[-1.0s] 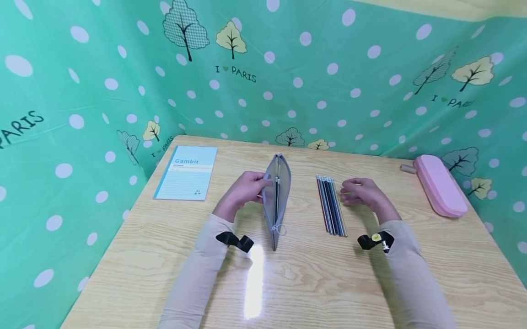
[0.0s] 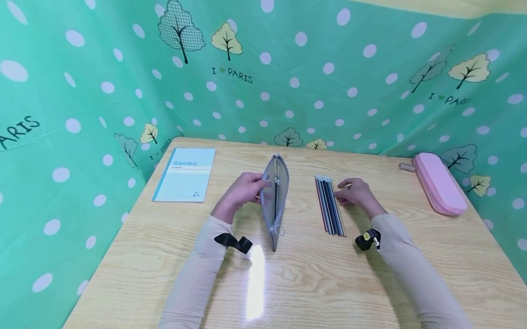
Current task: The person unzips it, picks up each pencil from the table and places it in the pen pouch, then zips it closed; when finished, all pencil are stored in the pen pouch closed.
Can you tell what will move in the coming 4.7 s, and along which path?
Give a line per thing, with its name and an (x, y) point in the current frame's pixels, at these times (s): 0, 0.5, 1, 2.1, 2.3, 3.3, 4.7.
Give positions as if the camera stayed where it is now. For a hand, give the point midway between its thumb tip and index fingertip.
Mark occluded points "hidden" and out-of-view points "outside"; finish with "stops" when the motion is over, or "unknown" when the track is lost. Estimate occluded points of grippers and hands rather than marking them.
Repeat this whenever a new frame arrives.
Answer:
gold pencil: (338, 207) (340, 209) (343, 208) (338, 198) (334, 197) (303, 192) (278, 187)
right hand: (334, 191) (334, 193) (341, 188) (342, 176) (339, 173) (306, 165) (282, 159)

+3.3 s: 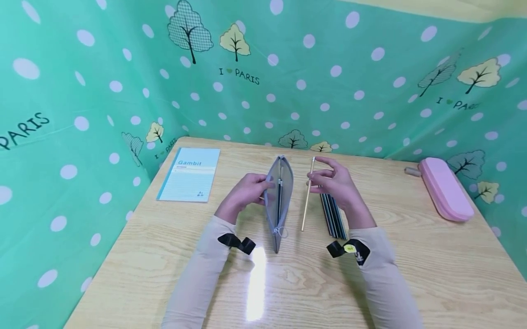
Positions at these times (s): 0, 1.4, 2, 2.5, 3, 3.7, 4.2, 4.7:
gold pencil: (308, 194) (284, 188) (284, 189) hidden hidden hidden hidden hidden
right hand: (311, 166) (287, 161) (285, 162) (290, 164) (317, 175) (337, 193) (335, 196) (336, 198)

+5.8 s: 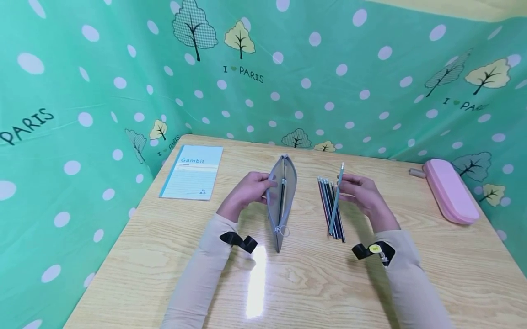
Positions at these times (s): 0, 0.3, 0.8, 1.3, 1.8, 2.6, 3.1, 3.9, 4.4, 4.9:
light blue pencil: (337, 198) (331, 199) (322, 191) (301, 187) (289, 188) (285, 188) (286, 188) hidden hidden hidden
right hand: (338, 181) (332, 179) (323, 170) (304, 164) (293, 163) (289, 165) (291, 165) (315, 173) (335, 188) (332, 192)

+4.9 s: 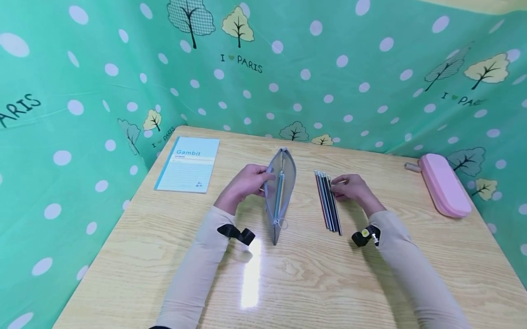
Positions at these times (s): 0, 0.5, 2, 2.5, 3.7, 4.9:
dark blue pencil: (335, 206) (338, 208) (337, 194) (332, 189) (305, 183) (288, 181)
right hand: (330, 186) (331, 189) (343, 170) (341, 162) (312, 155) (297, 152)

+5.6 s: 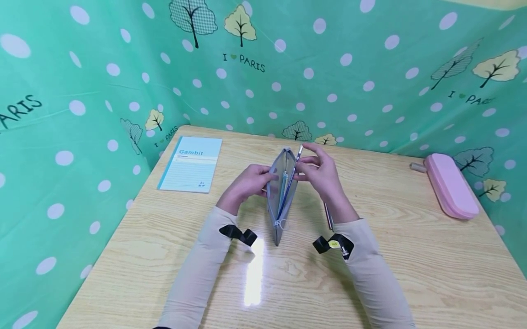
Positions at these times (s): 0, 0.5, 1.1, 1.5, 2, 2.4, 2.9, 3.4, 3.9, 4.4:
right hand: (298, 154) (328, 161) (340, 173) (340, 178) (335, 183) (335, 185) (332, 189) (332, 191) (334, 189) (339, 181)

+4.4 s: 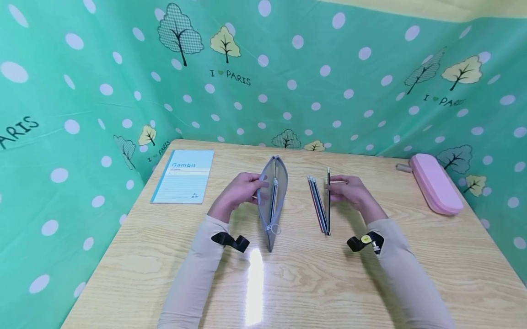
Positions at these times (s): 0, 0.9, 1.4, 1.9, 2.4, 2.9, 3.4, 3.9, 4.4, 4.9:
black pencil: (329, 201) (308, 192) (294, 188) (282, 188) (276, 187) (275, 188) (276, 189) hidden hidden hidden
right hand: (327, 184) (312, 169) (298, 163) (285, 163) (279, 162) (277, 165) (278, 166) (294, 166) (315, 180) (318, 188)

